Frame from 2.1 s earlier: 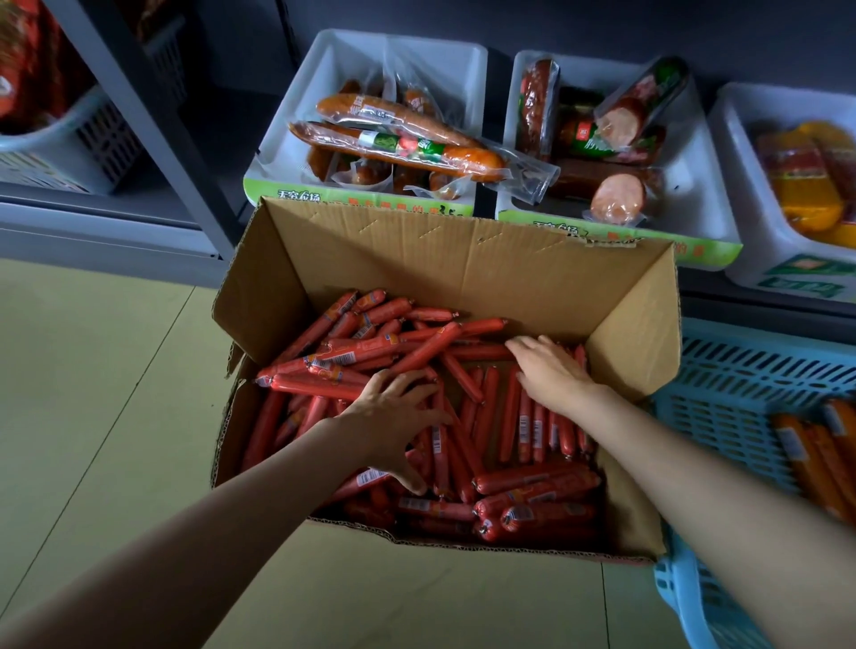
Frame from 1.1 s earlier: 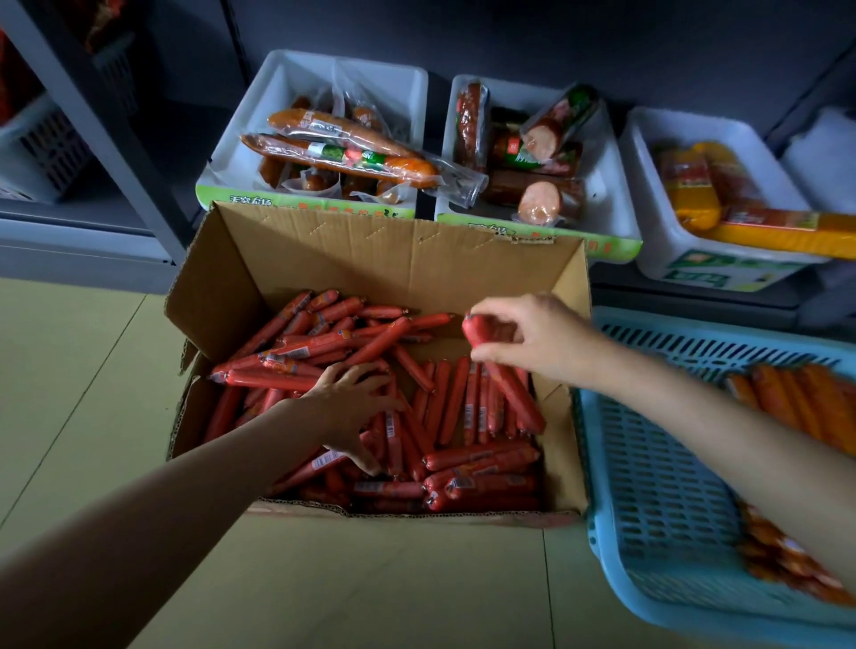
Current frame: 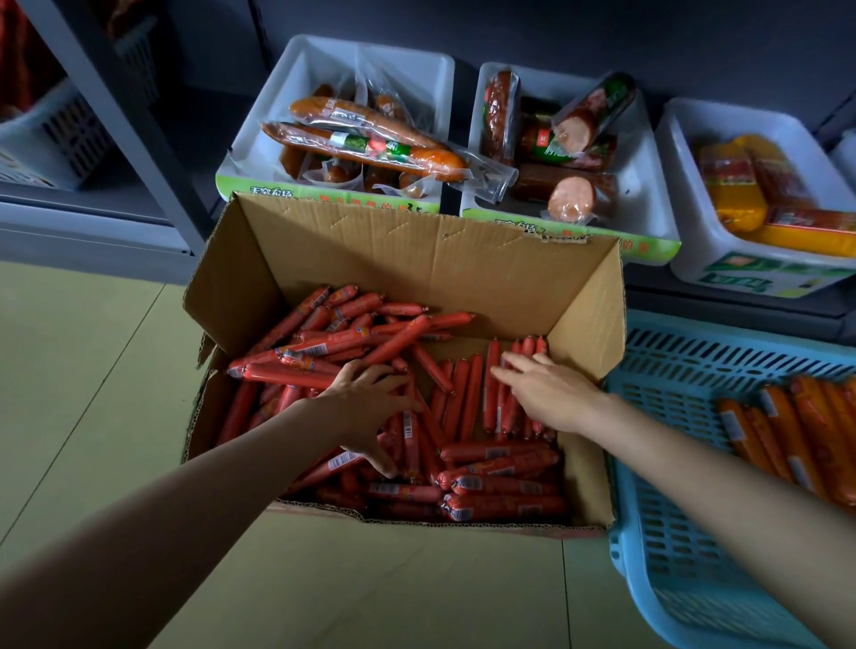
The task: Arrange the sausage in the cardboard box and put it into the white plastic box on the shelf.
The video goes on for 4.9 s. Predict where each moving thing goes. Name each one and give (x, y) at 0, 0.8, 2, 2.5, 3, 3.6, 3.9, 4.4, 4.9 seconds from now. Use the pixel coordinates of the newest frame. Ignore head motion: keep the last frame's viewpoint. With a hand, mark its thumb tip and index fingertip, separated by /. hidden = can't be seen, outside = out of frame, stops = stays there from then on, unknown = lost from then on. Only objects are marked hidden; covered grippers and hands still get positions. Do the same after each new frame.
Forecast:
red sausage stick: (491, 385) (491, 385) (465, 398) (515, 386) hidden hidden hidden hidden hidden
red sausage stick: (492, 451) (492, 451) (492, 451) (502, 461) (500, 444) (500, 444) (493, 430) (504, 451) (499, 435)
red sausage stick: (432, 367) (432, 367) (432, 367) (432, 367) (432, 367) (474, 367) (471, 403) (462, 398) (493, 421)
right hand: (526, 386)/(490, 364) (538, 396)/(469, 375) (487, 357)/(456, 354) (531, 468)/(514, 452) (442, 393)/(428, 376) (518, 355)/(493, 341) (522, 433)/(521, 420) (478, 416)/(484, 401) (525, 454)/(521, 431)

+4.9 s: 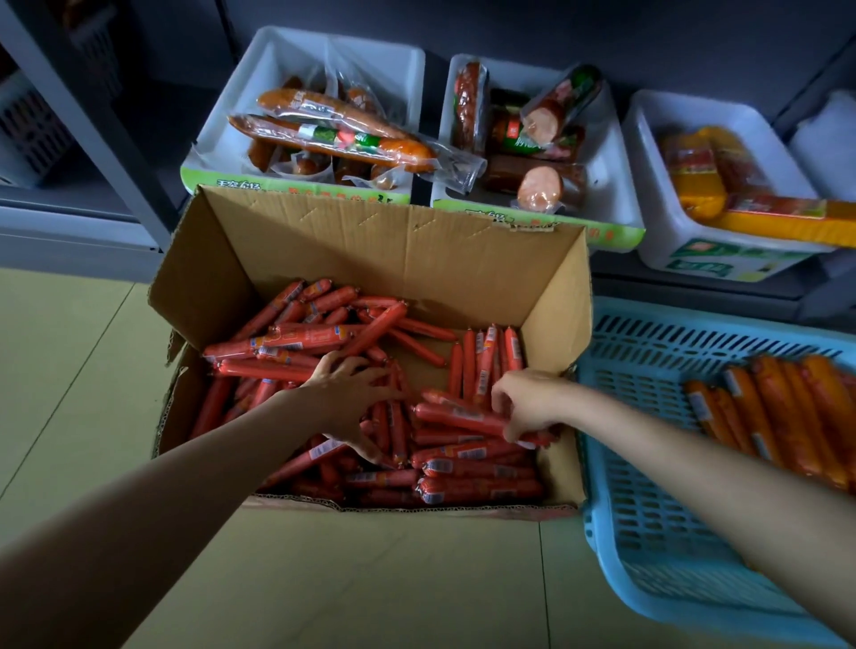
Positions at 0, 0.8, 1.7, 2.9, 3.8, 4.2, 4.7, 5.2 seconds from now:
red sausage stick: (475, 423) (484, 442) (461, 363) (482, 374) stops
red sausage stick: (468, 408) (479, 419) (480, 422) (469, 407) (493, 469) (493, 489) stops
red sausage stick: hidden hidden hidden (338, 403) (369, 410) (469, 360) (506, 372) (499, 379)
red sausage stick: hidden hidden hidden hidden (333, 457) (333, 457) (333, 457) (303, 469)
left hand: (383, 461)/(409, 387) (383, 460)/(407, 386) (385, 461)/(408, 387) (342, 429)/(372, 362) (369, 343)/(363, 334) (439, 324)/(431, 325) (399, 360)/(405, 352) (298, 439)/(322, 405)
right hand: (500, 440)/(497, 418) (518, 454)/(489, 417) (453, 304)/(459, 315) (511, 474)/(491, 451) (522, 498)/(496, 462) (516, 387)/(499, 378) (501, 346)/(490, 337) (344, 472)/(331, 431)

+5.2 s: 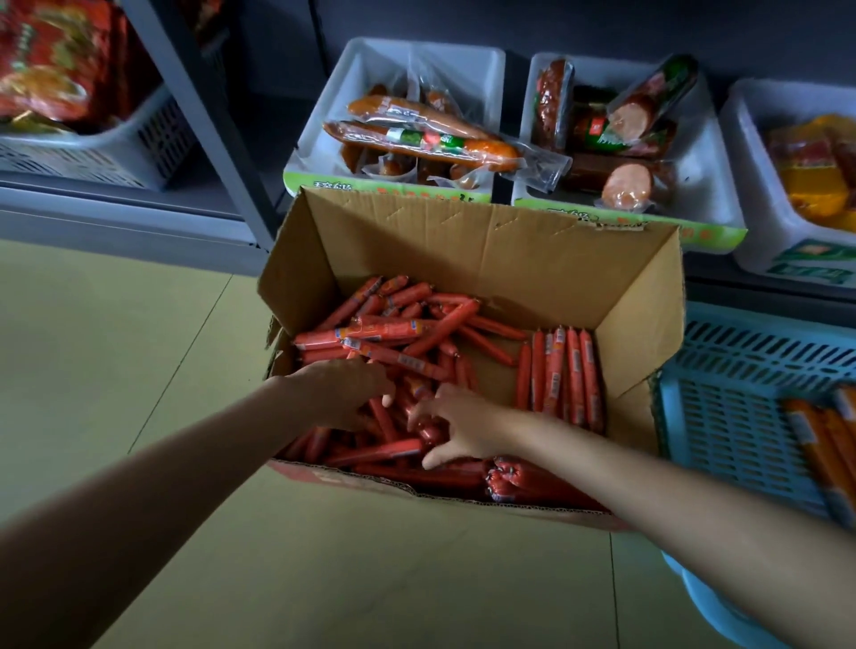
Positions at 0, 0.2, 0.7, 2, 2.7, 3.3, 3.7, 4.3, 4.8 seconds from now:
red sausage stick: (379, 452) (379, 452) (528, 320) (583, 361) stops
red sausage stick: (395, 357) (395, 357) (432, 353) (405, 361) (438, 350) (542, 438) (533, 425) stops
red sausage stick: hidden hidden hidden hidden (418, 347) (438, 360) (437, 361) (461, 362) (563, 337)
left hand: (377, 423)/(397, 394) (355, 415)/(397, 384) (401, 369)/(411, 353) (374, 415)/(407, 390) (379, 356)/(386, 322) (400, 361)/(408, 341) (400, 358)/(409, 344) (423, 374)/(421, 362) (393, 362)/(413, 326)
right hand: (418, 458)/(405, 420) (409, 457)/(408, 432) (547, 269)/(552, 275) (499, 358)/(491, 352) (456, 329)/(456, 319) (530, 454)/(516, 426) (555, 421)/(527, 411) (480, 383)/(468, 343) (552, 306)/(569, 320)

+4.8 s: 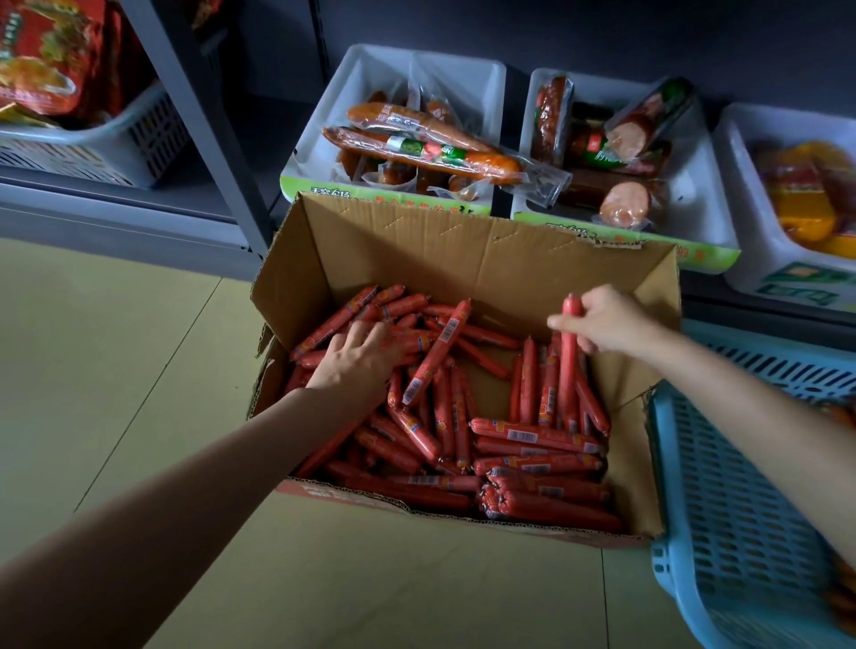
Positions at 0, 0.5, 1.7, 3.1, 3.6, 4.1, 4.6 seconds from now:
red sausage stick: (568, 359) (571, 382) (571, 382) (571, 382) (571, 382) hidden hidden
red sausage stick: (437, 352) (436, 351) (521, 406) (515, 378) (579, 381) stops
red sausage stick: (416, 432) (416, 432) (410, 429) (544, 463) stops
red sausage stick: hidden hidden hidden (392, 361) (392, 361) (412, 350) (560, 372)
red sausage stick: hidden hidden hidden (386, 379) (386, 379) (426, 365) (449, 353)
left hand: (388, 373)/(408, 337) (394, 374)/(419, 337) (374, 379)/(389, 321) (352, 383)/(385, 320) (363, 389)/(388, 311) (395, 392)/(404, 353) (424, 367)/(425, 370)
right hand: (549, 320)/(566, 335) (450, 366)/(435, 326) (415, 450)/(410, 392) (529, 391)/(534, 375) (579, 343)/(564, 353) (432, 369)/(430, 335) (547, 324)/(550, 313)

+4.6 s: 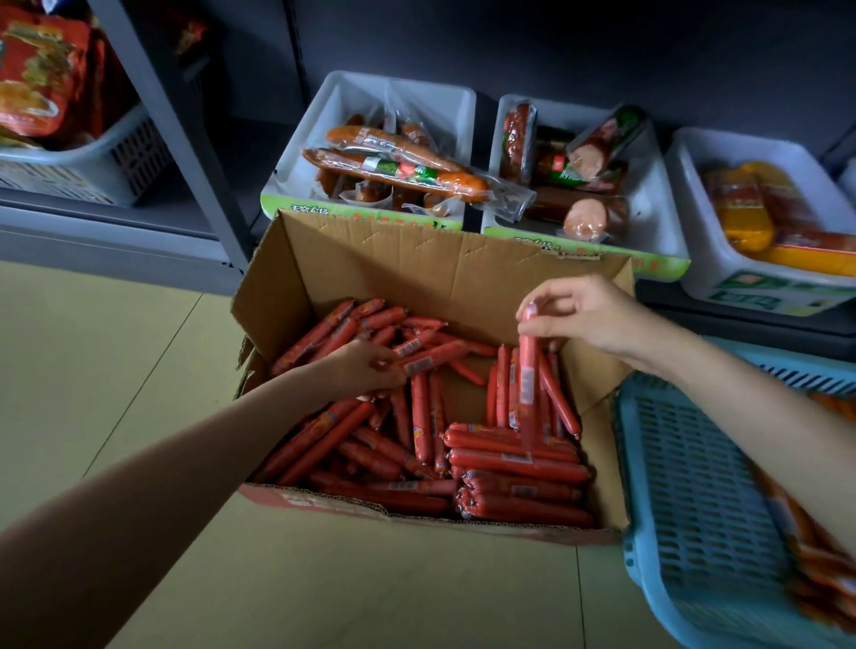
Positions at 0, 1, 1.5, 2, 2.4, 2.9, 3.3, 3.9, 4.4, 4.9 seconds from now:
red sausage stick: (425, 361) (505, 431) (517, 466) (526, 470) (526, 470) (526, 470) (526, 470) hidden hidden hidden
red sausage stick: (420, 415) (420, 415) (420, 415) (420, 415) (419, 415) (458, 397) (570, 474) (533, 478) (543, 473) (552, 469)
left hand: (401, 375)/(402, 378) (471, 430)/(486, 413) (432, 444)/(448, 435) (367, 413)/(387, 401) (353, 410)/(374, 382) (342, 400)/(364, 370) (347, 393)/(363, 366) (355, 401)/(362, 380) (346, 404)/(367, 373) (344, 400)/(365, 370)
right hand: (514, 330)/(516, 320) (532, 451)/(519, 424) (536, 479)/(524, 459) (458, 441)/(458, 414) (401, 414)/(432, 387) (452, 407)/(455, 401) (574, 503)/(557, 470) (497, 449)/(496, 438) (427, 408)/(446, 384) (484, 434)/(496, 422)

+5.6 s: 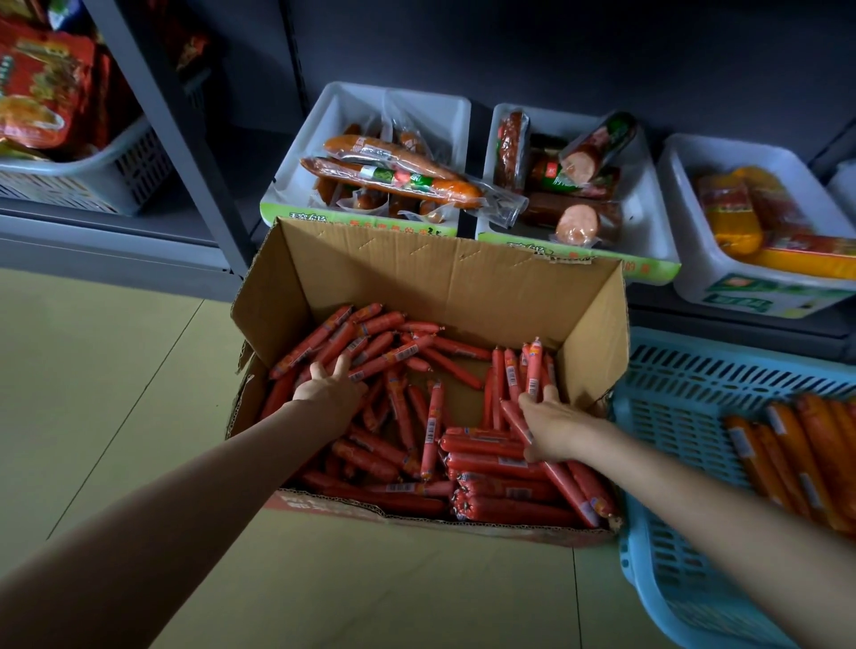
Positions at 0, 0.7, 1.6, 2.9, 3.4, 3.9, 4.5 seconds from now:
red sausage stick: (551, 464) (511, 461) stops
red sausage stick: (432, 430) (432, 430) (432, 430) (439, 409) (462, 349) (533, 390) (529, 373)
red sausage stick: (392, 356) (392, 356) (392, 356) (392, 356) (392, 356) (392, 356) (363, 379)
left hand: (334, 401)/(353, 381) (345, 397)/(361, 375) (343, 406)/(364, 378) (345, 421)/(357, 377) (355, 427)/(364, 376) (361, 424)/(369, 374) (358, 344)/(335, 330)
right hand: (525, 449)/(517, 381) (532, 471)/(478, 432) (465, 408)/(449, 395) (433, 399)/(443, 386) (455, 344)/(465, 346) (553, 340)/(543, 348) (352, 402)/(351, 379)

